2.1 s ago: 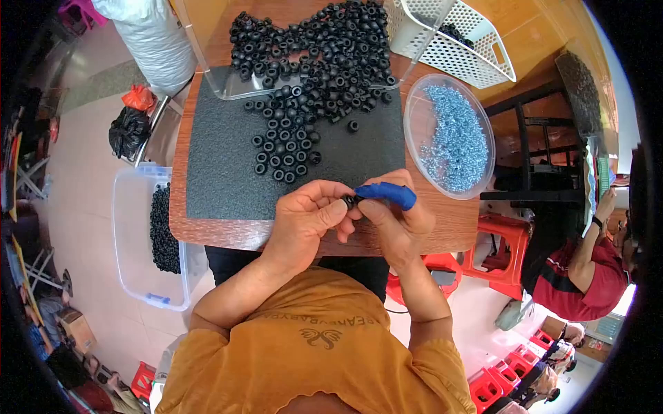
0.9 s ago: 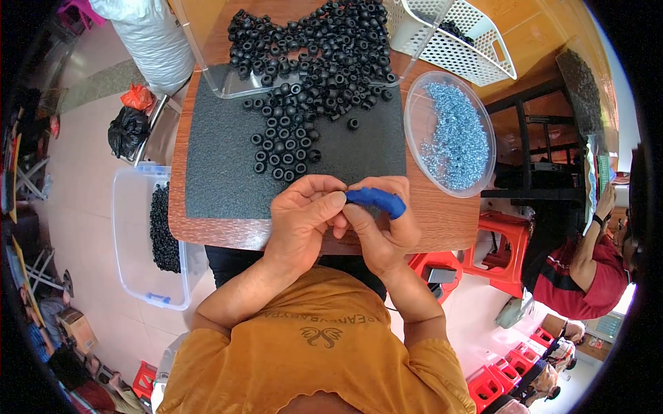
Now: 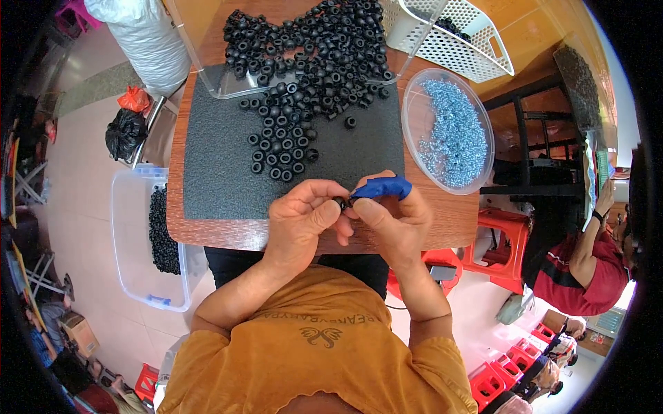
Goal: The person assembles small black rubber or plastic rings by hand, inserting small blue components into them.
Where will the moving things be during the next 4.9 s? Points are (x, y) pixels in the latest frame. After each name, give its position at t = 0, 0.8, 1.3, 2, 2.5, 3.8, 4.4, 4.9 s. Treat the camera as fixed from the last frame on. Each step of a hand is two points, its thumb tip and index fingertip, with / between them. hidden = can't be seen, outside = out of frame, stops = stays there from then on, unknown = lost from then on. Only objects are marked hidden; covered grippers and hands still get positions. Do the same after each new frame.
right hand: (358, 207)/(365, 193) (360, 206)/(365, 195) (358, 205)/(363, 197) (359, 204)/(364, 195) (357, 201)/(363, 195) (349, 209)/(362, 194) (350, 223)/(360, 212) (351, 219)/(363, 213)

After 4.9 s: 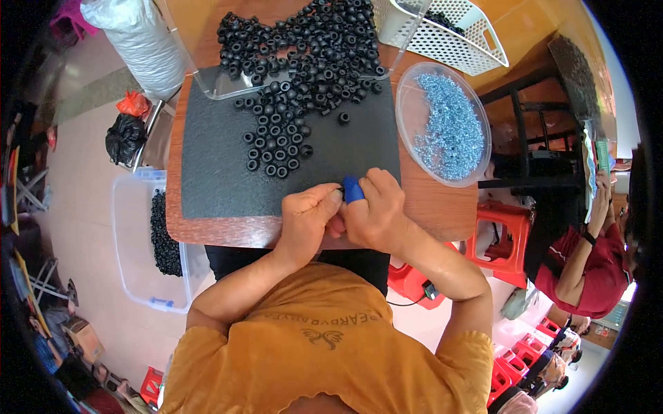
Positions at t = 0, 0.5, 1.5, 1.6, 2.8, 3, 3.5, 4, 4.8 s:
black plastic ring: (342, 193) (341, 197) (426, 107) (453, 53) (401, 125) (402, 120) (466, 40) hidden hidden
black plastic ring: (343, 118) (343, 118) (343, 118) hidden hidden hidden hidden hidden (340, 187)
left hand: (337, 193)/(348, 194) (336, 196)/(345, 198) (339, 142)/(344, 136) (340, 131)/(342, 127) (336, 159)/(350, 153) (348, 172)/(351, 171) (348, 172)/(356, 163) (348, 170)/(356, 161) (334, 185)/(340, 174)
right hand: (348, 215)/(359, 208) (346, 209)/(361, 211) (412, 119)/(439, 127) (438, 56)/(460, 69) (410, 128)/(422, 125) (402, 127)/(413, 122) (455, 44)/(463, 47) (428, 113)/(433, 113) (359, 181)/(363, 164)

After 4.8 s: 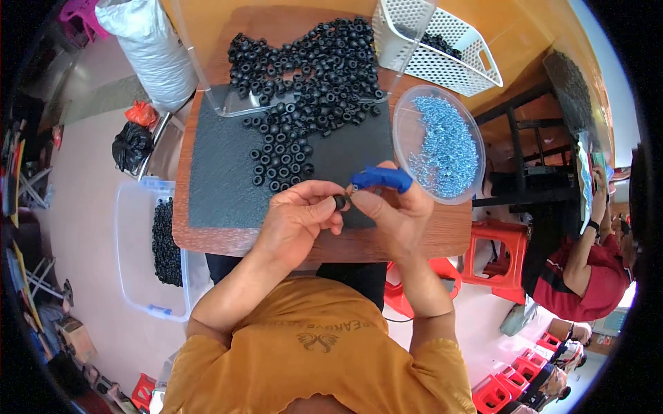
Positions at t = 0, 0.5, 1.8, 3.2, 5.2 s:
small blue metal spring: (351, 189) (338, 196) hidden hidden (346, 184)
small black plastic plunger: hidden hidden hidden (322, 132) (336, 148)
left hand: (333, 201)/(339, 191) (340, 218)/(332, 190) (335, 208)/(336, 191) (322, 199)/(327, 192) (326, 203)/(330, 191)
right hand: (356, 198)/(361, 181) (347, 207)/(354, 197) (346, 217)/(352, 202) (337, 143)/(348, 143) (354, 186)/(358, 172)

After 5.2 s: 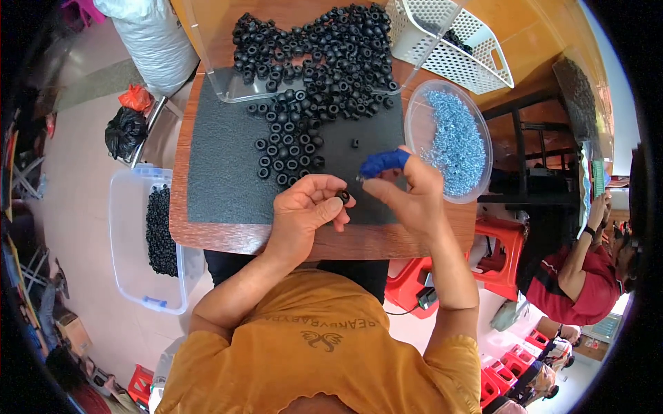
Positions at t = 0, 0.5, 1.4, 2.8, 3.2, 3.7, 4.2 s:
black plastic ring: (342, 197) (347, 200) (346, 199) (339, 192) (336, 176) (336, 185) (337, 184)
small blue metal spring: (360, 179) (351, 196) hidden hidden hidden hidden hidden
small black plastic plunger: (355, 143) (355, 143) (355, 143) (355, 143) (355, 143) (358, 166) (361, 190)
left hand: (339, 199)/(343, 185) (345, 204)/(347, 190) (345, 204)/(347, 188) (335, 196)/(341, 183) (333, 177)/(335, 168) (331, 185)/(336, 176) (335, 186)/(338, 177)
right hand: (369, 181)/(374, 167) (358, 201)/(365, 189) (355, 198)/(363, 187) (363, 170)/(370, 163) (371, 172)/(372, 163) (370, 146)/(372, 135) (358, 191)/(366, 175)

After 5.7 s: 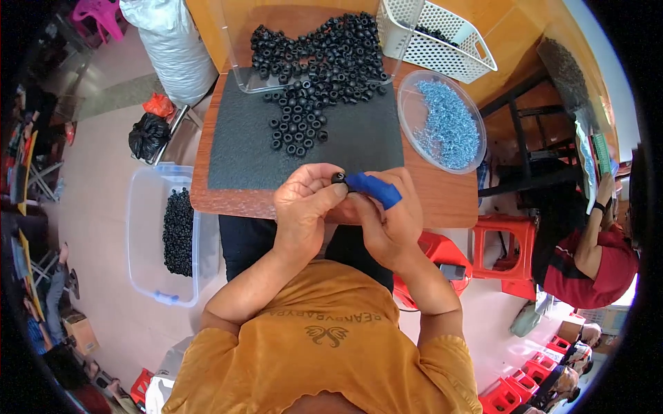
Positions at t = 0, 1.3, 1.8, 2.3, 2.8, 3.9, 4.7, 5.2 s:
black plastic ring: (339, 179) (333, 207) (331, 203) (332, 201) (353, 189) (351, 168) (351, 165) (346, 163)
small black plastic plunger: hidden hidden (338, 203) hidden hidden (356, 165) (355, 164) hidden
left hand: (339, 184)/(338, 171) (334, 214)/(337, 196) (335, 208)/(338, 192) (335, 204)/(338, 191) (349, 189)/(351, 187) (339, 155)/(351, 163) (343, 161)/(351, 169) (339, 160)/(349, 171)
right hand: (355, 196)/(360, 180) (351, 208)/(353, 195) (353, 203)/(353, 192) (352, 202)/(351, 188) (363, 200)/(359, 177) (348, 177)/(363, 166) (350, 176)/(366, 171) (352, 182)/(361, 177)

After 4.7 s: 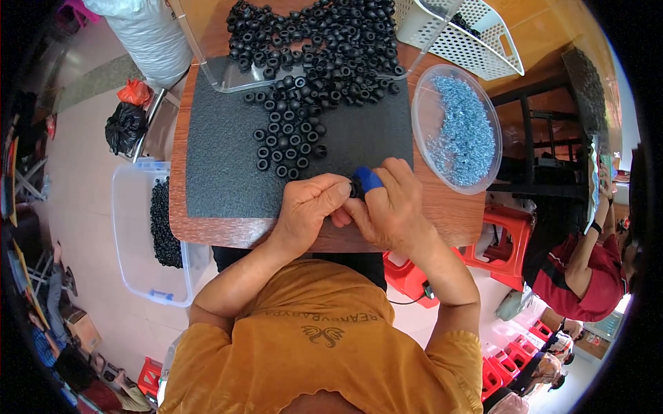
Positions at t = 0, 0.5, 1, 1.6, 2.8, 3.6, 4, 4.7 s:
left hand: (346, 186)/(354, 190) (341, 182)/(351, 192) (345, 182)/(353, 188) (343, 180)/(349, 196) (341, 188)/(349, 184) (345, 187)/(351, 177) (348, 188)/(352, 177) (346, 182)/(351, 170)
right hand: (352, 199)/(373, 199) (354, 206)/(366, 203) (348, 197)/(370, 203) (353, 208)/(364, 199) (350, 200)/(362, 202) (358, 187)/(361, 176) (363, 182)/(364, 172) (364, 177)/(364, 172)

